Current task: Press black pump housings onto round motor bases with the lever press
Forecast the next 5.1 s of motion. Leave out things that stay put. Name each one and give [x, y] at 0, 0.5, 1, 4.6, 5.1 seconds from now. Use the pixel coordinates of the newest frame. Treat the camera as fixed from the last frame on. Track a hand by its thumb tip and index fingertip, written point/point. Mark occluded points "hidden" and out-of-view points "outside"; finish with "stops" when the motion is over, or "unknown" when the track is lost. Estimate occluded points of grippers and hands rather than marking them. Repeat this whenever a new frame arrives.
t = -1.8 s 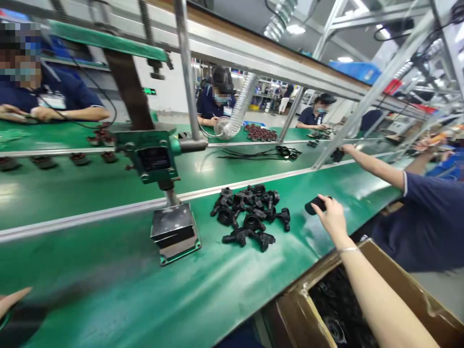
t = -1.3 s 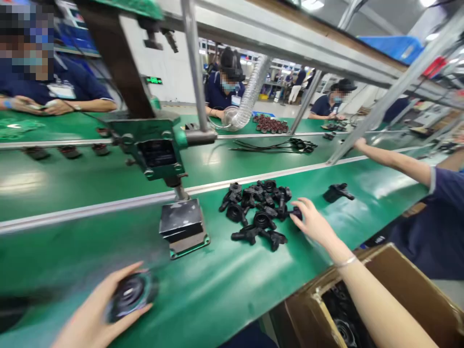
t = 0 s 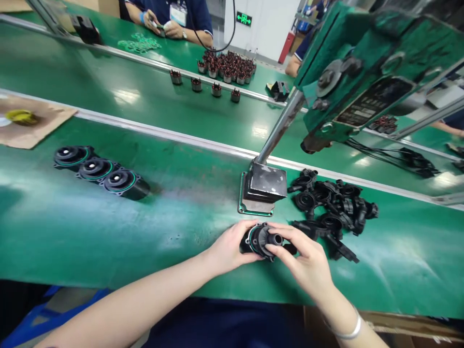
round motor base: [252, 240] [249, 240] [249, 240] [268, 170] [263, 168]
black pump housing: [271, 241] [267, 240] [267, 241] [284, 164] [278, 164]
left hand: [261, 258]/[259, 223] [261, 259]/[259, 223] [261, 258]/[259, 223] [289, 185]/[294, 152] [287, 184]/[292, 152]

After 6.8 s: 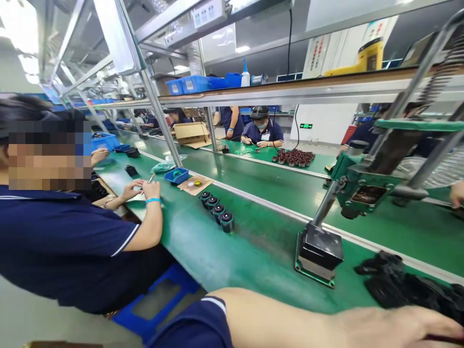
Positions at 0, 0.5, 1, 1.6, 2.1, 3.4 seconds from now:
round motor base: [227, 221] [227, 225] [301, 285] [319, 303] [322, 304] [311, 296]
black pump housing: [398, 332] [398, 332] [406, 336] outside [371, 344] [328, 300]
left hand: outside/[449, 339] [225, 231]/[241, 218] [309, 307]/[313, 267] [323, 320]/[322, 277] stops

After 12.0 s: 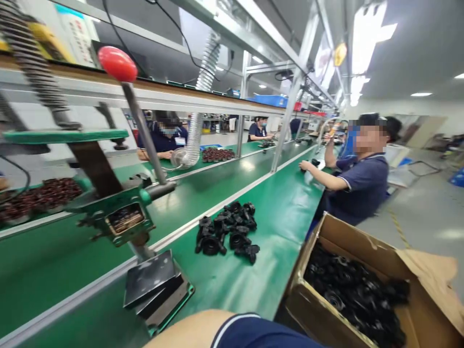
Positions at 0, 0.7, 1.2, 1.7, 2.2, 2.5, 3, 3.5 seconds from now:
round motor base: hidden outside outside outside outside outside [200, 338] [198, 340]
black pump housing: [245, 248] [245, 248] [245, 248] [245, 248] [245, 248] [245, 248] [243, 275] [255, 289]
dark metal spacer block: [151, 277] [151, 277] [151, 277] [151, 277] [151, 277] [151, 277] [151, 277] [160, 276]

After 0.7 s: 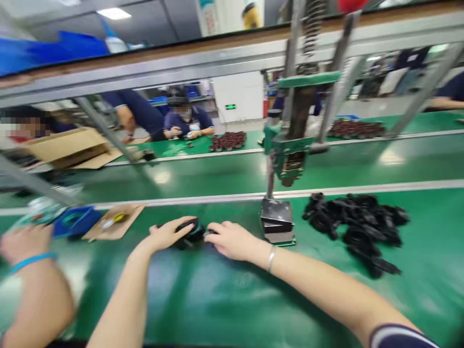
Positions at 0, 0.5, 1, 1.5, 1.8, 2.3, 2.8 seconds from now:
round motor base: [209, 235] [219, 242] [222, 247] [243, 250] [266, 264] [299, 272] [295, 271]
round motor base: hidden [195, 239] [201, 252] [216, 247] [224, 245] [224, 245] hidden
round motor base: hidden [181, 252] [184, 258] [198, 255] [205, 254] [205, 254] hidden
black pump housing: [368, 253] [368, 253] [368, 253] [368, 253] [368, 253] [351, 268] [366, 293]
right hand: [213, 245]/[204, 242] [220, 243]/[212, 242] [229, 254]/[214, 239] [277, 263]/[262, 232] [369, 252]/[364, 234] [350, 265]/[351, 262] [369, 283]/[355, 262]

